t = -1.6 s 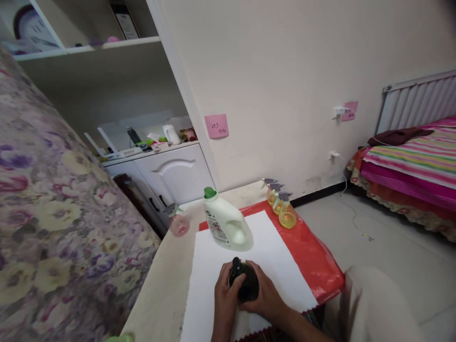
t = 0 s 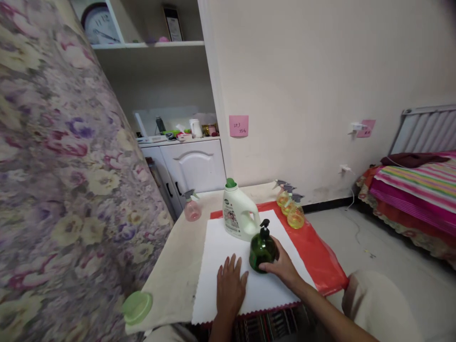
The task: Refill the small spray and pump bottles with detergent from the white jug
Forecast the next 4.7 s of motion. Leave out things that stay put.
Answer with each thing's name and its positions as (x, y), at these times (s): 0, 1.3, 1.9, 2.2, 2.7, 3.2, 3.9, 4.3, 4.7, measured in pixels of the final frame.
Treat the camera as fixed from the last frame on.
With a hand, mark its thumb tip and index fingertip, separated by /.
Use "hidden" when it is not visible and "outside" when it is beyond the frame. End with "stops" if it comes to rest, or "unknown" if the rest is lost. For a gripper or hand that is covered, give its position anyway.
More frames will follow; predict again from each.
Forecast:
dark green pump bottle: (263, 250) (306, 227) (306, 227) (306, 227) (306, 229) stops
left hand: (243, 272)/(241, 259) (245, 272)/(241, 257) (245, 272)/(241, 257) (245, 271)/(241, 257) (245, 270)/(241, 256) (246, 270)/(242, 257) (242, 276)/(231, 260) (235, 281)/(226, 264) (228, 267)/(217, 256)
right hand: (261, 266)/(267, 236) (301, 236)/(313, 220) (301, 236)/(312, 221) (300, 237)/(312, 220) (314, 237)/(321, 226) (327, 256)/(325, 247) (288, 282)/(282, 266) (252, 276)/(249, 259) (249, 280)/(246, 264)

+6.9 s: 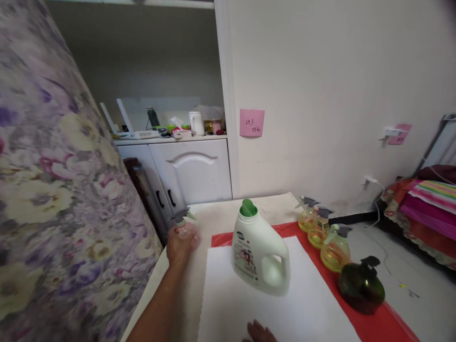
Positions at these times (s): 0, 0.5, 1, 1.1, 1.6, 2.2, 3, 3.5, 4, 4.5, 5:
pink translucent spray bottle: (186, 237) (212, 319) outside outside outside outside outside outside outside outside outside
grey and green trigger spray head: (182, 216) (192, 286) outside outside outside outside outside outside outside outside outside
left hand: (194, 231)/(178, 230) (209, 307)/(191, 293) outside outside outside/(303, 339) outside outside outside outside outside outside

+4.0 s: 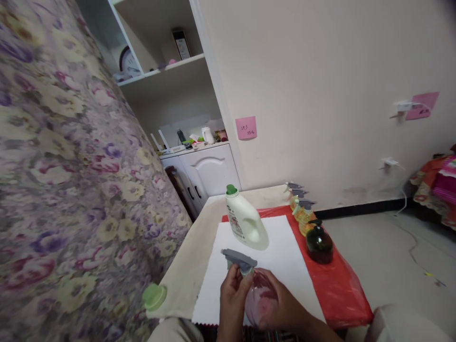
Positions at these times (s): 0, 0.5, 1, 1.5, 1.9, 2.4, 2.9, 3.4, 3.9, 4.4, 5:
pink translucent spray bottle: (261, 299) (261, 298) (261, 297) (259, 297) (261, 297) (257, 295) (260, 290) (262, 287) (262, 290) (252, 280) (235, 276)
grey and green trigger spray head: (240, 260) (239, 258) (238, 258) (239, 255) (239, 254) (218, 246) (192, 254) (207, 253) (219, 247) stops
left hand: (252, 272)/(250, 262) (253, 269)/(251, 261) (251, 267)/(247, 263) (245, 269)/(240, 259) (248, 265)/(239, 257) (225, 253)/(222, 245) (197, 260)/(196, 254) (214, 257)/(211, 258) (222, 254)/(220, 252) (225, 264)/(230, 260) (234, 287)/(231, 259)
right hand: (261, 335)/(254, 272) (260, 328)/(255, 272) (261, 327)/(256, 270) (259, 326)/(255, 271) (260, 327)/(257, 271) (260, 325)/(258, 271) (262, 316)/(261, 270) (257, 304)/(262, 265) (258, 309)/(260, 267) (247, 292)/(254, 261) (228, 295)/(241, 259)

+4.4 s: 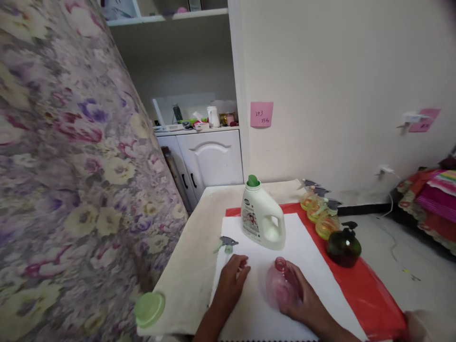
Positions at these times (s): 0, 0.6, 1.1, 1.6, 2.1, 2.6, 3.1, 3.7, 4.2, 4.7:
pink translucent spray bottle: (282, 285) (258, 280) (258, 278) (257, 279) (258, 279) (261, 280) (260, 279) (256, 280) (251, 283) (251, 284)
white detergent jug: (262, 215) (262, 215) (262, 215) (262, 215) (262, 215) (261, 215) (260, 211) (320, 263) (340, 297) hidden
left hand: (247, 265)/(250, 260) (260, 293)/(252, 259) (262, 294)/(252, 257) (260, 296)/(249, 257) (257, 298)/(249, 258) (264, 304)/(253, 258) (263, 301)/(254, 256) (258, 289)/(254, 257) (258, 279)/(254, 255) (260, 274)/(258, 253)
right hand: (279, 300)/(281, 262) (252, 302)/(261, 259) (252, 300)/(263, 256) (258, 309)/(268, 260) (280, 228)/(283, 218) (270, 215)/(276, 225) (266, 207)/(274, 215) (324, 245)/(335, 251) (340, 293)/(319, 255) unknown

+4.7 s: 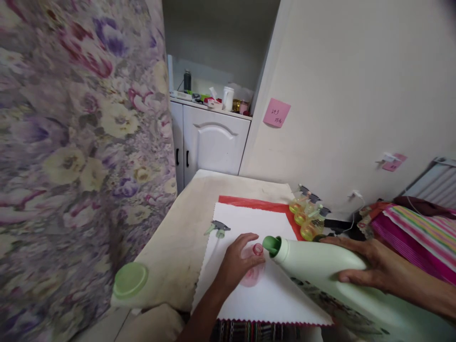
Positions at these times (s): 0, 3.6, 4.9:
left hand: (263, 258)/(260, 239) (263, 253)/(267, 248) (263, 254)/(267, 249)

